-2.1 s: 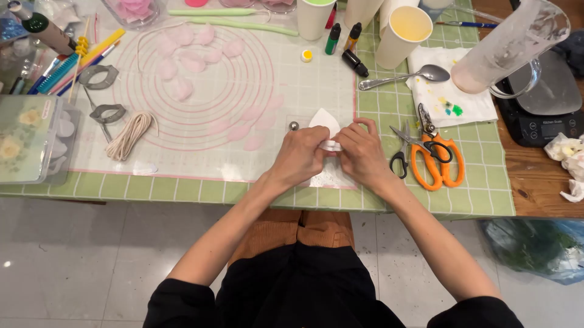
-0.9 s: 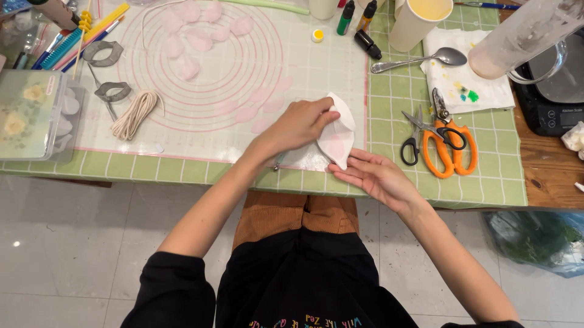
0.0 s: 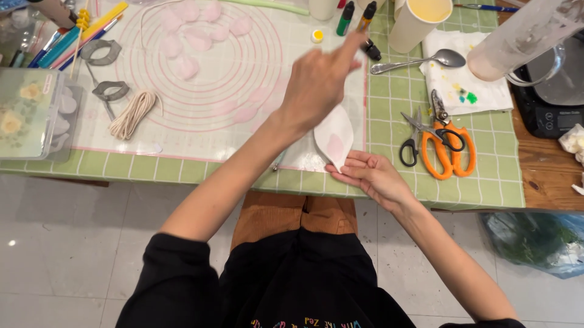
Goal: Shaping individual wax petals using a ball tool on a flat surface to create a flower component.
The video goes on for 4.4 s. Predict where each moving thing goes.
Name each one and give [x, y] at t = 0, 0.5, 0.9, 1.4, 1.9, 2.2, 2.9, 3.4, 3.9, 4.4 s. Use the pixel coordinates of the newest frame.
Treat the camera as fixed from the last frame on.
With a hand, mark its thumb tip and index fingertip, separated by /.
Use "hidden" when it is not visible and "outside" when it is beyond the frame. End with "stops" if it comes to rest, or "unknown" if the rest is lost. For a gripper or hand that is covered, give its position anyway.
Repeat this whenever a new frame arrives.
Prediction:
metal ball tool with teal handle: [280, 159] [280, 159] [280, 159] [280, 159] [292, 133] [303, 128] [327, 128] [322, 131] [326, 133] [322, 124]
white leaf-shaped silicone mold top half: [333, 109] [332, 87] stops
white leaf-shaped silicone mold bottom half: [333, 133] [345, 136] [342, 137] [336, 139] [327, 140] stops
pink wax petal: [335, 146] [336, 148] [339, 141] [343, 131] [347, 122] [350, 122] [355, 127] stops
left hand: [356, 61]/[362, 43] [338, 156]/[338, 142] [338, 154]/[331, 153] [349, 142]/[348, 133] [290, 146]/[283, 144] [297, 131]/[289, 128] [325, 128]/[320, 139] [326, 134]/[312, 135] [328, 134]/[321, 133] [321, 126]/[310, 137]
right hand: [346, 168]/[335, 157] [347, 168]/[340, 158] [348, 166]/[337, 157] [387, 103]/[336, 98] [384, 87]/[338, 76] [380, 92]/[344, 77] [378, 92]/[349, 84] [379, 93]/[350, 85] [384, 91]/[353, 84] [378, 90]/[346, 85]

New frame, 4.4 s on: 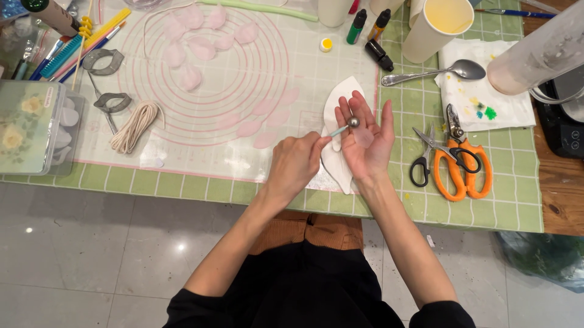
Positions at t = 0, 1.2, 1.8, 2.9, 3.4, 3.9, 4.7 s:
metal ball tool with teal handle: [328, 137] [349, 154] [341, 149] [336, 145] [298, 146] stops
pink wax petal: [362, 137] [368, 136] [368, 136] [359, 135] [364, 130] [335, 114] [338, 68]
left hand: [328, 140]/[316, 150] [338, 166]/[343, 157] [344, 153]/[335, 155] [334, 146]/[329, 150] [302, 148]/[295, 149] [335, 113]/[329, 114] [328, 65]/[336, 58]
right hand: [390, 102]/[355, 94] [412, 108]/[359, 90] [404, 109]/[362, 95] [366, 106]/[353, 93] [369, 110]/[368, 83] [337, 119]/[332, 78] [341, 73]/[326, 81]

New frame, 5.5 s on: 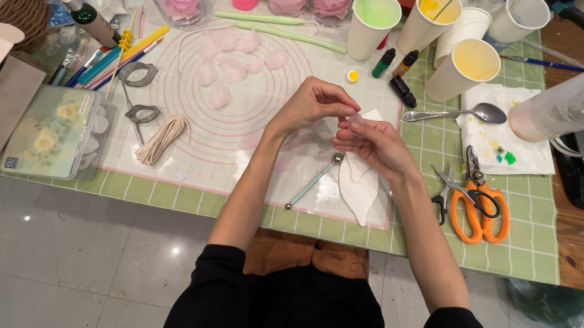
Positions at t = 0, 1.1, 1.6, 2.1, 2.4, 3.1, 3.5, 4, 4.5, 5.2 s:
white leaf-shaped silicone mold top half: [361, 159] [361, 159] [361, 159] [361, 159] [361, 159] [361, 159] [361, 159] [361, 159] [361, 159] [373, 136]
pink wax petal: [355, 119] [373, 104] [369, 105] [364, 106] [269, 87] [249, 100] [250, 93] stops
pink wax petal: [284, 146] [284, 146] [284, 146] [284, 146] [284, 146] [284, 146] hidden hidden hidden [354, 198]
left hand: [350, 111]/[355, 107] [361, 102]/[362, 98] [362, 110]/[356, 109] [358, 105]/[352, 104] [273, 84]/[267, 81] [248, 91]/[241, 85] [284, 127]/[291, 128] [281, 125]/[290, 119] [281, 128]/[282, 124] [353, 187]/[354, 176]
right hand: [357, 123]/[344, 125] [369, 111]/[362, 111] [375, 110]/[368, 108] [370, 111]/[365, 109] [370, 112]/[364, 107] [364, 115]/[359, 112] [365, 114]/[361, 110] [363, 111]/[358, 108] [359, 143]/[358, 131] [391, 151]/[382, 141]

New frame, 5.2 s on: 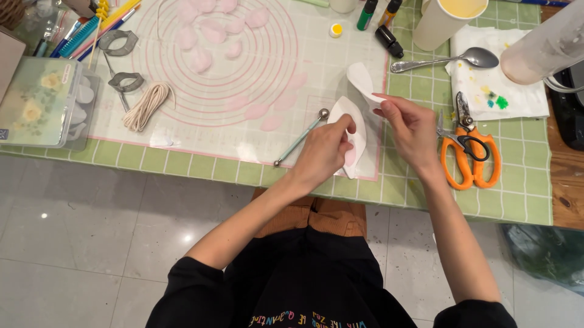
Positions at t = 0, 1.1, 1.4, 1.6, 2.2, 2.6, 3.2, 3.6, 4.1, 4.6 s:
white leaf-shaped silicone mold top half: [363, 84] [362, 127] [375, 126] [368, 125] [365, 126] [355, 126] stops
white leaf-shaped silicone mold bottom half: [351, 133] [351, 133] [351, 133] [351, 133] [351, 133] [351, 133] [351, 133] [351, 133] [348, 138] [355, 158]
left hand: [349, 145]/[349, 133] [342, 148]/[344, 141] [340, 143]/[344, 138] [340, 140]/[344, 140] [316, 140]/[322, 139] [325, 132]/[316, 124] [336, 140]/[334, 127] [338, 146]/[340, 141] [357, 183]/[361, 168] [357, 178]/[359, 154]
right hand: [385, 103]/[376, 95] [379, 163]/[373, 150] [400, 150]/[393, 139] [396, 152]/[389, 141] [389, 156]/[383, 144] [367, 167]/[362, 152] [356, 179]/[355, 161] [356, 185]/[355, 160] [369, 188]/[363, 169] [362, 164]/[365, 154]

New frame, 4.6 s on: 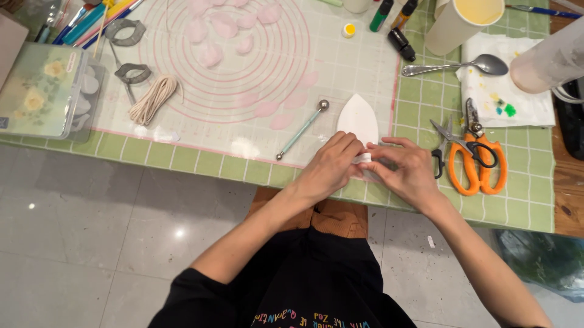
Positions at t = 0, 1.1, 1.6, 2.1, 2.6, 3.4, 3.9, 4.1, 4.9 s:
white leaf-shaped silicone mold bottom half: [362, 159] [363, 161] [361, 162] [358, 155] [355, 150] [357, 149] [350, 153] [353, 150] [354, 155]
left hand: [359, 179]/[363, 155] [352, 173]/[355, 152] [344, 162]/[349, 161] [342, 156]/[350, 150] [352, 165]/[353, 143] [343, 163]/[348, 150] [340, 150]/[343, 148] [343, 155]/[346, 145] [341, 150]/[354, 143]
right hand: [364, 165]/[367, 154] [371, 162]/[367, 152] [371, 161]/[367, 153] [367, 164]/[368, 149] [374, 156]/[367, 146] [375, 157]/[370, 147] [368, 157]/[358, 143] [374, 149]/[360, 140] [376, 148]/[362, 140]

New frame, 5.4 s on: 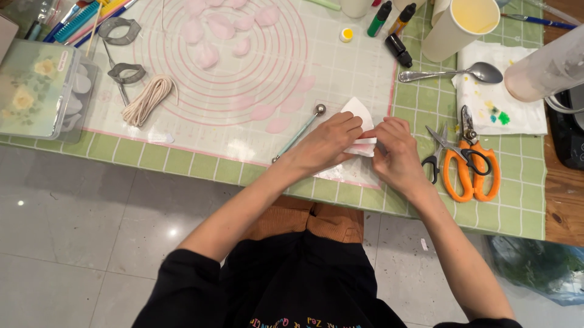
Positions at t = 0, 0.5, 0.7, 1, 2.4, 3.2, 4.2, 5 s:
metal ball tool with teal handle: [297, 135] [297, 135] [297, 135] [297, 135] [297, 135] [297, 135] [297, 135] [305, 122]
white leaf-shaped silicone mold bottom half: [361, 151] [365, 141] [364, 139] [365, 139] [364, 155] [369, 158] [354, 154] [354, 154]
pink wax petal: hidden hidden hidden hidden hidden hidden [370, 144] [398, 134]
left hand: [348, 155]/[355, 139] [349, 151]/[352, 140] [349, 145]/[353, 138] [350, 148]/[351, 137] [363, 168]/[368, 145] [363, 171]/[361, 154] [365, 153]/[368, 152] [302, 127]/[298, 127]
right hand: [381, 147]/[367, 137] [370, 144]/[364, 137] [367, 144]/[364, 137] [371, 141]/[366, 135] [372, 169]/[361, 161] [374, 170]/[368, 160] [458, 142]/[408, 125] [430, 101]/[390, 78]

